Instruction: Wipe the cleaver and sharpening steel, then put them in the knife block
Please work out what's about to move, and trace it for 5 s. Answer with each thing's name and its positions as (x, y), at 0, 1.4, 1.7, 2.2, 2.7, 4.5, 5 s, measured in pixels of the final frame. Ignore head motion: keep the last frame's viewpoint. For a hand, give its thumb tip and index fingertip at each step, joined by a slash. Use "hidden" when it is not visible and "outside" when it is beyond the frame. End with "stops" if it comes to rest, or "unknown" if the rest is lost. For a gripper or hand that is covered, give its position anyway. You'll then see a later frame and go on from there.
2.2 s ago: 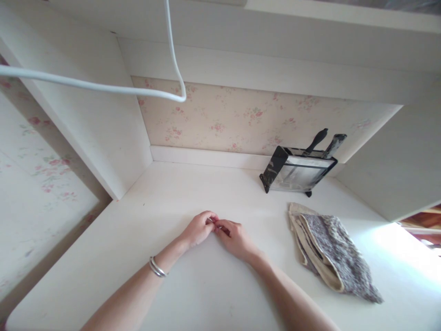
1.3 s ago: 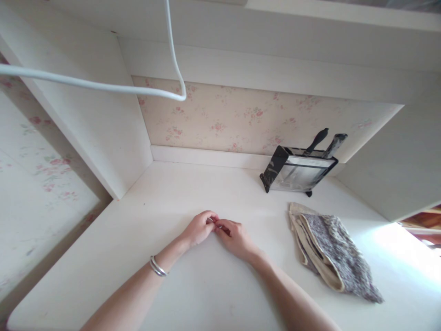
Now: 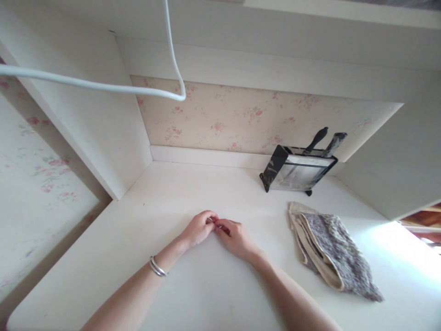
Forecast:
black and steel knife block: (297, 171) (297, 171) (297, 171) (297, 171) (297, 171) hidden (240, 176)
left hand: (214, 225)/(220, 221) (214, 225)/(220, 221) (214, 225)/(220, 221) (214, 225)/(220, 222) (214, 225)/(220, 221) (216, 224)/(220, 222) (216, 199)/(219, 198)

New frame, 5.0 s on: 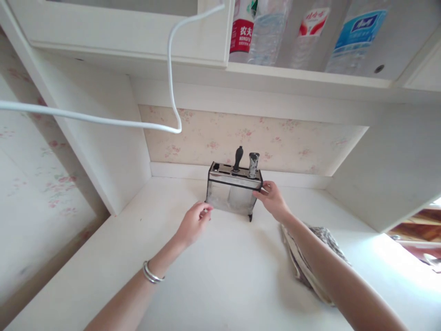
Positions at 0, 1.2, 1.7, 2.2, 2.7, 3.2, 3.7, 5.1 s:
black and steel knife block: (233, 190) (225, 194) (225, 194) (225, 194) (225, 194) (225, 194) (225, 194) (216, 186)
black-handled sharpening steel: (237, 164) (226, 99) (165, 182) (134, 249) (130, 264) (130, 269) (128, 266) (130, 261)
cleaver with worn handle: (253, 167) (253, 167) (253, 167) (242, 165) (231, 132) (142, 244) (151, 249) (158, 248)
left hand: (210, 212)/(213, 211) (235, 89)/(234, 82) (158, 194)/(157, 195) (116, 276)/(130, 274) (122, 300)/(133, 280) (116, 318)/(130, 273) (117, 310)/(123, 267) (191, 177)/(197, 175)
right hand: (254, 191)/(262, 186) (250, 225)/(249, 226) (262, 187)/(264, 178) (239, 171)/(245, 167) (247, 125)/(249, 102) (163, 271)/(151, 277) (152, 284)/(150, 286) (234, 191)/(235, 184)

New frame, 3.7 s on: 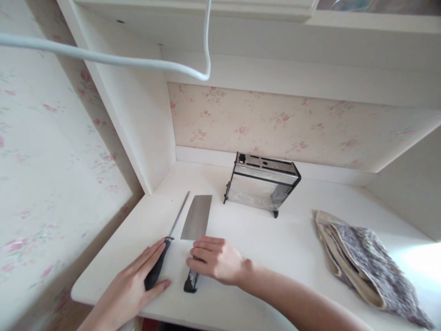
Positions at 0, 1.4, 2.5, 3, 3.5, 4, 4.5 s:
black and steel knife block: (260, 183) (250, 174) (212, 155) stops
cleaver with worn handle: (196, 232) (205, 231) stops
folded grey and beige towel: (365, 265) (365, 265) (365, 265) (360, 255) (274, 232) (229, 242) (224, 242)
left hand: (163, 279)/(165, 243) (227, 163)/(230, 161) (184, 166)/(184, 164) unknown
right hand: (196, 263)/(193, 264) (275, 181)/(273, 173) (256, 185)/(254, 172) (345, 277)/(349, 255) (270, 247)/(262, 229) (230, 244)/(227, 227) (214, 250)/(216, 229)

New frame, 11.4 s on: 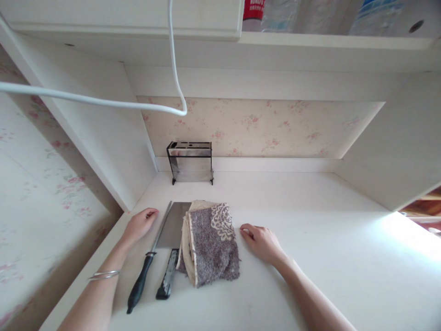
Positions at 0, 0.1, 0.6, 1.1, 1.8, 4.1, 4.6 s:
black and steel knife block: (191, 162) (191, 162) (191, 162) (191, 162) (191, 162) hidden (251, 162)

